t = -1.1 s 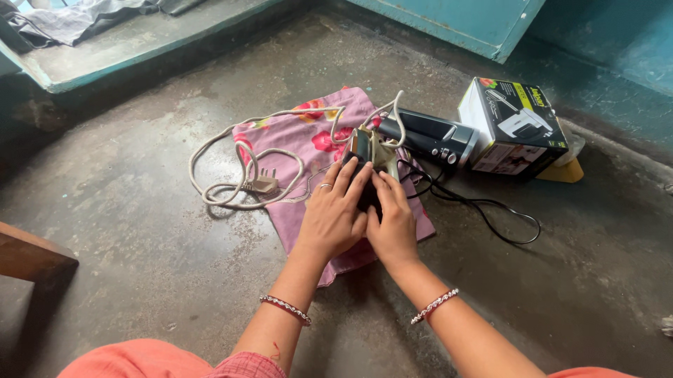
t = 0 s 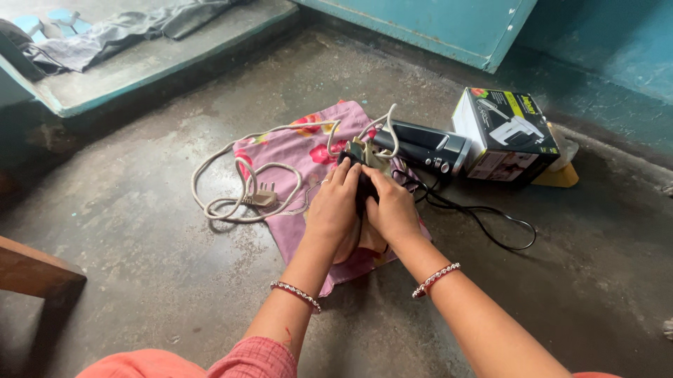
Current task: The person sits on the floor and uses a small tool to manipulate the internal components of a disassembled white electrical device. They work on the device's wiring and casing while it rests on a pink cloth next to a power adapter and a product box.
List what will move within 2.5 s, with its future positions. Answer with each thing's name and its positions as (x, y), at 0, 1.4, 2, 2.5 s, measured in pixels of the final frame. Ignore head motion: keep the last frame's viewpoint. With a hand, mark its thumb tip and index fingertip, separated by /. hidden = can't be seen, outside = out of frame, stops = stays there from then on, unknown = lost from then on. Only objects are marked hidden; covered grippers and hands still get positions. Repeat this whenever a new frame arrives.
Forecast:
black wiping cloth: (361, 181) (357, 195) (353, 189) (344, 186)
left hand: (350, 193)/(354, 165) (353, 213)/(353, 182) (347, 212)/(348, 179) (348, 220)/(330, 171)
right hand: (370, 196)/(364, 166) (368, 215)/(363, 185) (363, 216)/(360, 180) (359, 203)/(343, 172)

